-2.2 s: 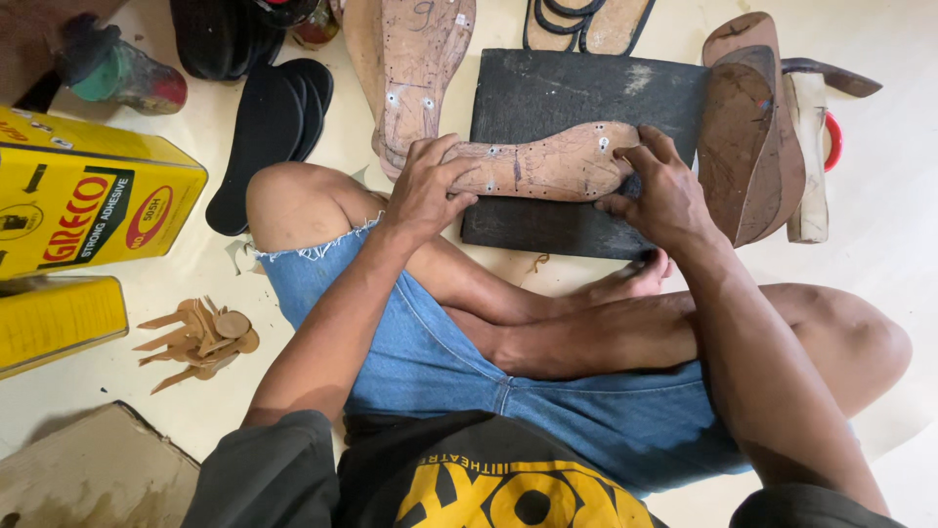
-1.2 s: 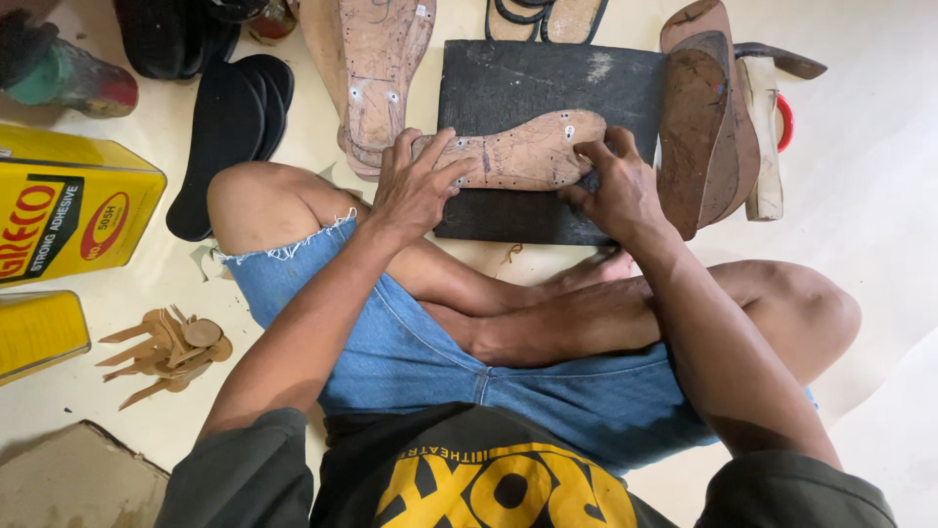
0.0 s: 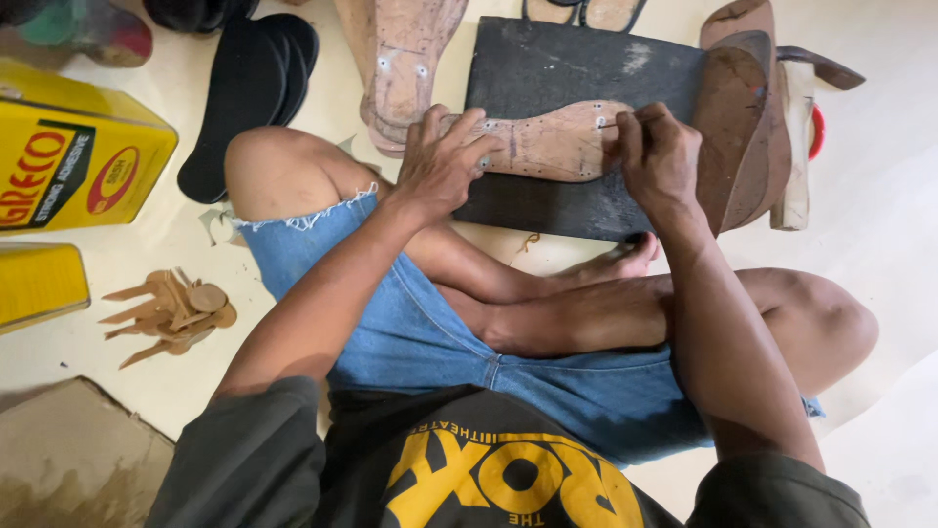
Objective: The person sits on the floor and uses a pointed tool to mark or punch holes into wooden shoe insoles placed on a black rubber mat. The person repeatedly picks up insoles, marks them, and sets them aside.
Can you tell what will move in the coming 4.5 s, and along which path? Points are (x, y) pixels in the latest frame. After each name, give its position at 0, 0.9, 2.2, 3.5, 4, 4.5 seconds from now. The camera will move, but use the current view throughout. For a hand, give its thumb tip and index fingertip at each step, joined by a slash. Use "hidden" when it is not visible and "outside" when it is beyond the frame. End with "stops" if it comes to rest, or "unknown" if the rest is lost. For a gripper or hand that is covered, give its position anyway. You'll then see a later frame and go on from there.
wooden insole template with holes: (539, 144) (560, 139) (543, 146) stops
thin pointed marking tool: (613, 125) (489, 125) (569, 157) (517, 174) (525, 168) (581, 140)
left hand: (477, 171)/(499, 152) (468, 173)/(472, 146) (476, 174)/(471, 153) (471, 160)/(472, 151) stops
right hand: (622, 116)/(625, 124) (497, 116)/(501, 134) (592, 143)/(581, 152) (529, 172)/(522, 171) (537, 164)/(532, 167) (580, 137)/(577, 141)

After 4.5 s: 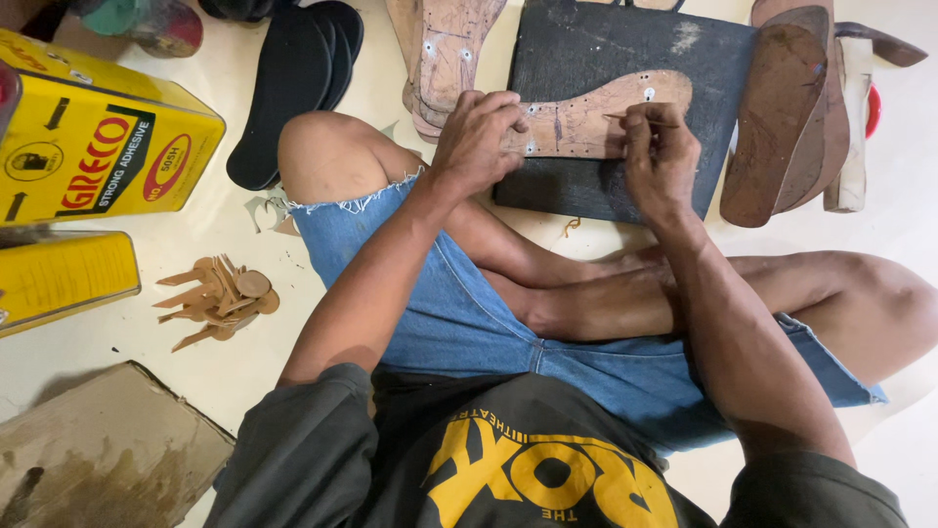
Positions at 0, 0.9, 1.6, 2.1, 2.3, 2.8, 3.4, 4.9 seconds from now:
wooden insole template with holes: (589, 123) (581, 84) stops
thin pointed marking tool: (633, 119) (652, 119) (641, 122) (644, 120) (650, 119) (600, 117) (558, 130) (568, 103)
left hand: (516, 148)/(519, 128) (536, 189)/(536, 152) (538, 185)/(529, 160) (539, 184)/(528, 159) (536, 187)/(531, 155) (533, 190)/(538, 152) (529, 189)/(533, 151) (528, 167)/(530, 158)
right hand: (633, 115)/(629, 120) (639, 109)/(620, 118) (625, 119)/(621, 120) (634, 109)/(629, 118) (655, 101)/(646, 120) (615, 117)/(605, 114) (565, 150)/(552, 132) (574, 103)/(568, 106)

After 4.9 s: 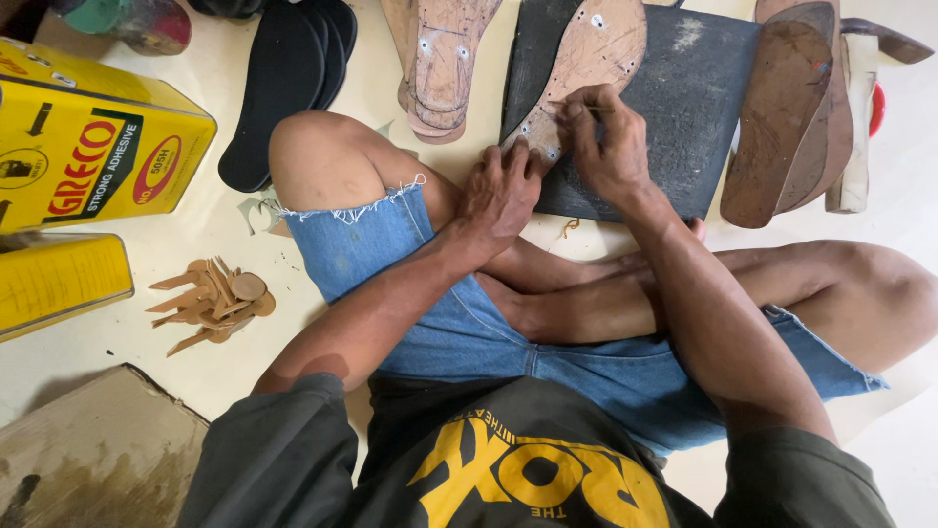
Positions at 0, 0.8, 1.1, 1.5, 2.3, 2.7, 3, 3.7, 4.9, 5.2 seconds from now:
wooden insole template with holes: (580, 79) (582, 75) (585, 74) (582, 84) (585, 84) (580, 94) (642, 90) (690, 145) (754, 79) (741, 88)
thin pointed marking tool: (569, 104) (582, 97) (578, 93) (632, 76) (630, 76) (728, 60) (753, 62) (815, 65) hidden hidden
black-faced insole: hidden hidden hidden hidden hidden hidden (591, 65) (532, 12) outside outside
left hand: (527, 168)/(530, 160) (526, 169)/(532, 159) (528, 172)/(534, 156) (527, 170)/(531, 160) (535, 169)/(533, 159) (521, 186)/(517, 159) (544, 193)/(529, 138) (508, 143)/(497, 109) (457, 42)/(441, 7) (444, 45)/(427, 27)
right hand: (575, 104)/(569, 107) (579, 93)/(572, 99) (584, 91)/(576, 96) (622, 85)/(614, 102) (610, 99)/(592, 121) (714, 74)/(705, 83) (724, 41)/(708, 65) (753, 72)/(781, 120) (872, 57)/(876, 94) (854, 84)/(856, 83)

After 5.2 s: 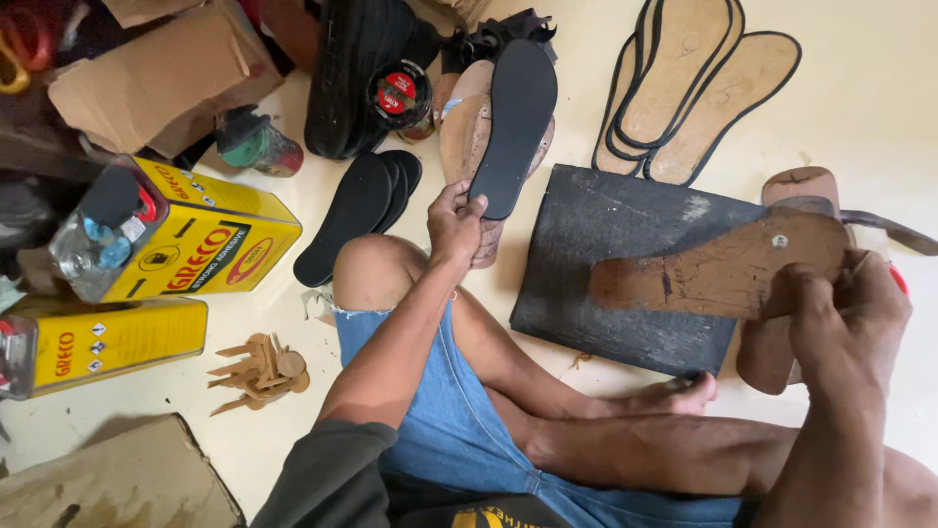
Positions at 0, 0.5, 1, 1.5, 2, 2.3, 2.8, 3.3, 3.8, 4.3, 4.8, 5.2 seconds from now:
wooden insole template with holes: (721, 273) (719, 271) (755, 258) (875, 212) outside outside outside outside outside (857, 174) (610, 269) (611, 270)
thin pointed marking tool: hidden hidden hidden hidden outside outside outside outside outside outside (742, 266) (719, 291)
black-faced insole: (514, 129) (496, 100) (501, 123) (503, 116) (503, 144) stops
black-faced insole with tan underside: hidden hidden hidden hidden hidden (699, 49) (699, 49) (699, 49) (693, 66) (625, 277) (603, 324) (612, 265)
tan insole with black rim: (677, 62) (677, 62) (677, 62) (677, 62) (676, 51) (609, 42) (592, 65) stops
tan insole with black rim: (689, 97) (689, 97) (689, 97) (689, 97) (689, 97) (689, 97) (691, 58) (719, 58) (740, 140) stops
left hand: (483, 198)/(472, 183) (485, 198)/(475, 186) (483, 195)/(472, 182) (519, 199)/(519, 181) (662, 127)/(655, 92) (611, 90)/(597, 71) (732, 175)/(709, 142) (695, 114)/(671, 82) (657, 146)/(634, 105) (530, 222)/(542, 236) (539, 288)/(530, 223) (548, 281)/(553, 243)
right hand: (820, 288)/(822, 287) (802, 273)/(811, 286) (821, 266)/(825, 277) outside/(937, 308) outside outside outside (931, 299)/outside (908, 293)/outside outside (701, 274)/(701, 256) (684, 330)/(731, 270)

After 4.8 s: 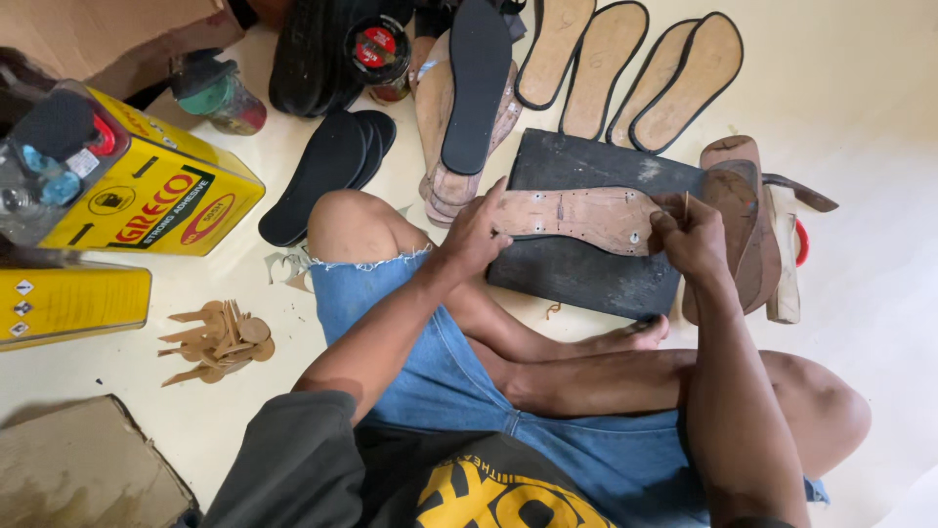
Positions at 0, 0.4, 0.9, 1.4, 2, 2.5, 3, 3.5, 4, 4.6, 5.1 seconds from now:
thin pointed marking tool: (686, 208) (667, 234) (653, 236) (662, 239) (658, 247) (644, 258) (695, 247) (641, 244) (588, 226) (637, 229) (656, 207)
black-faced insole with tan underside: (579, 246) (586, 193) (584, 189) hidden hidden hidden hidden hidden hidden hidden hidden
left hand: (509, 239)/(501, 175) (517, 234)/(522, 196) (509, 234)/(513, 201) (514, 234)/(520, 202) (520, 236)/(525, 205) (527, 233)/(539, 210) (532, 234)/(542, 212) (525, 234)/(543, 212) (522, 229)/(526, 213) (529, 233)/(526, 210) (529, 235)/(523, 213)
right hand: (653, 218)/(652, 202) (639, 269)/(675, 217) (620, 264)/(650, 222) (628, 269)/(663, 231) (629, 270)/(655, 239) (639, 264)/(641, 250) (717, 220)/(693, 249) (649, 240)/(643, 245) (606, 220)/(599, 224) (662, 198)/(639, 209) (644, 208)/(643, 208)

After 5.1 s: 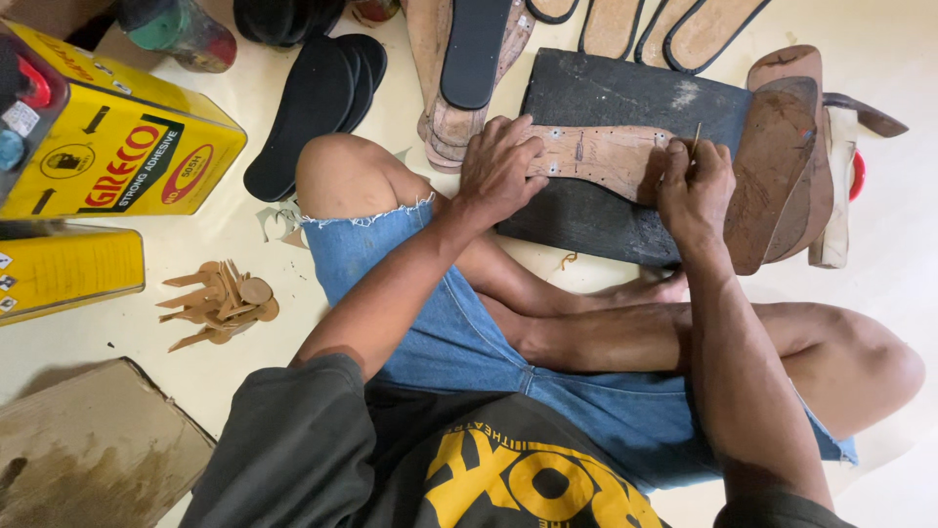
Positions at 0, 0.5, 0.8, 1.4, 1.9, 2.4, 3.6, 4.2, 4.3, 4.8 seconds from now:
wooden insole template with holes: (598, 157) (601, 156) (595, 148) (613, 92) (659, 57) (594, 52) (572, 72) (568, 82) stops
black-faced insole: (475, 37) (475, 37) (475, 37) (475, 37) outside (536, 44) (553, 72) (553, 82) (552, 82) (547, 76)
left hand: (545, 181)/(537, 156) (542, 181)/(537, 156) (544, 170)/(541, 146) (547, 125)/(553, 110) (507, 76)/(462, 31) (537, 137)/(517, 103) (553, 157)/(547, 109) (560, 173)/(551, 120) (561, 172)/(551, 120) (555, 164)/(551, 120)
right hand: (680, 145)/(678, 145) (666, 148)/(670, 147) (688, 138)/(686, 154) (715, 144)/(698, 171) (613, 170)/(622, 179) (581, 173)/(605, 132) (549, 215)/(565, 160) (553, 213)/(571, 164) stops

